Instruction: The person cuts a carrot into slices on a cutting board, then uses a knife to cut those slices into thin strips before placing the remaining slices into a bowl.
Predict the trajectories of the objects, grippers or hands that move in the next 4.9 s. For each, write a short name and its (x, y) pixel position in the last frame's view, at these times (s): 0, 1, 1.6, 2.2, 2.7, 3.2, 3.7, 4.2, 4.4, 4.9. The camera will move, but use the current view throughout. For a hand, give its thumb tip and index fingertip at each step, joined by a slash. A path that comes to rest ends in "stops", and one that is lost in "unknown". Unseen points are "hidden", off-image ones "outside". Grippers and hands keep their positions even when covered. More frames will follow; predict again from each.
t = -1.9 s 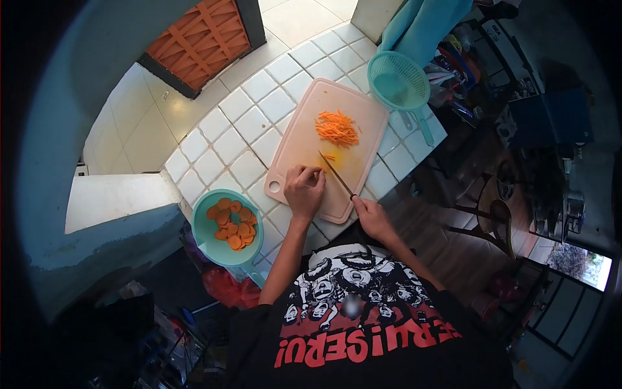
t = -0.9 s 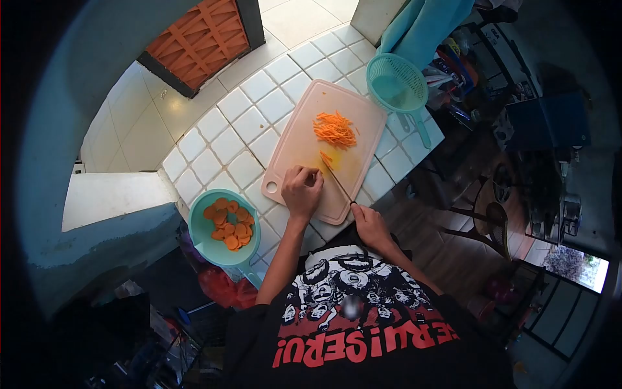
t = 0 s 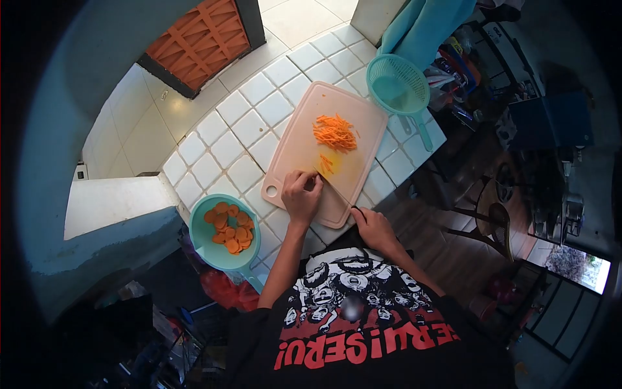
kitchen knife with black handle: (342, 196) (343, 193) (355, 161) (342, 163) (339, 155) (337, 149) (341, 145) (342, 149) (349, 150) (344, 152)
round carrot slice: hidden hidden hidden hidden hidden hidden (222, 217) (287, 168) (282, 172) (282, 172)
stack of carrot slices: hidden hidden hidden hidden hidden hidden (235, 220) (302, 193) (292, 196) (312, 188)
left hand: (317, 177)/(314, 174) (317, 176)/(315, 174) (313, 177)/(310, 175) (238, 234)/(233, 232) (223, 235)/(218, 233) (213, 215)/(206, 219) (228, 219)/(229, 224) (303, 190)/(294, 184) (299, 189)/(290, 185) (316, 191)/(305, 184)
right hand: (353, 209)/(358, 217) (356, 206)/(361, 213) (368, 178)/(375, 189) (366, 171)/(371, 174) (364, 162)/(369, 167) (361, 155)/(366, 161) (364, 154)/(367, 159) (365, 160)/(371, 168) stops

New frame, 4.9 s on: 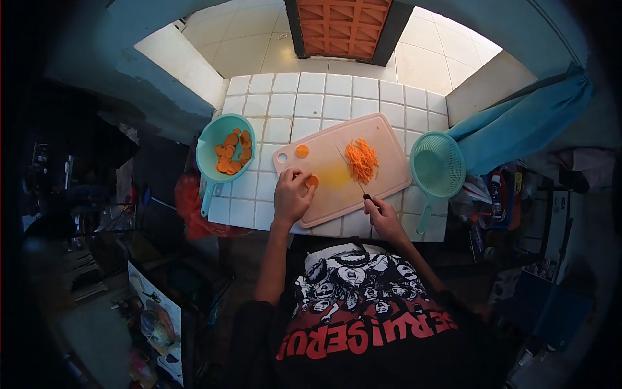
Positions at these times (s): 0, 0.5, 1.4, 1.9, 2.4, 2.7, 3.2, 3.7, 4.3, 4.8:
kitchen knife with black handle: (357, 179) (352, 185) (341, 193) (338, 195) (350, 204) (360, 195) (347, 187) (352, 186) (352, 197) (345, 201)
stack of carrot slices: (311, 181) (316, 186) (320, 178) (321, 177) (320, 178) (320, 178) (320, 182) (318, 180) (324, 181) (324, 182)
left hand: (311, 186)/(308, 174) (315, 189)/(314, 177) (321, 184)/(314, 175) (320, 185)/(314, 178) (320, 185)/(313, 178) (323, 183)/(316, 174) (320, 164)/(317, 160) (315, 179)/(308, 176) (326, 188)/(321, 178) (326, 187)/(321, 181)
right hand: (365, 201)/(363, 210) (361, 205)/(362, 214) (353, 209)/(355, 215) (351, 209)/(355, 214) (367, 217)/(371, 225) (373, 212)/(375, 228) (365, 204)/(366, 213) (365, 202)/(366, 210) (363, 213)/(367, 220) (357, 216)/(362, 224)

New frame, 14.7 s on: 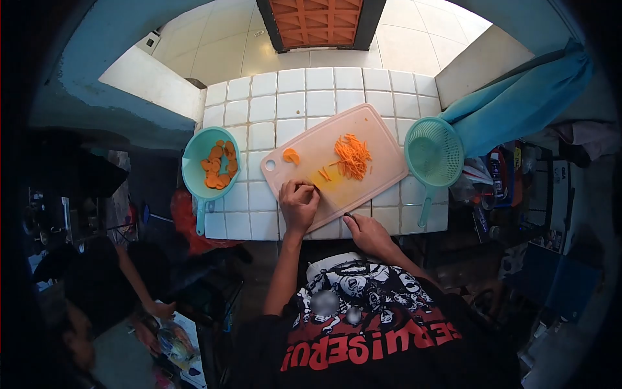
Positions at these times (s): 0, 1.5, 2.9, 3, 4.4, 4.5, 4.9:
kitchen knife with black handle: (334, 205) (360, 202) (333, 207) (333, 206) (318, 209) stops
half-round carrot piece: (295, 159) (295, 159) (298, 161) (298, 161) (312, 185) stops
left hand: (314, 192)/(312, 190) (332, 184)/(349, 172) (296, 162)/(297, 153) (296, 162)/(295, 155) (307, 189)/(309, 181) stops
right hand: (346, 219)/(352, 226) (360, 223)/(372, 227) (326, 230)/(340, 232) (326, 228)/(340, 230) (319, 229)/(323, 232) stops

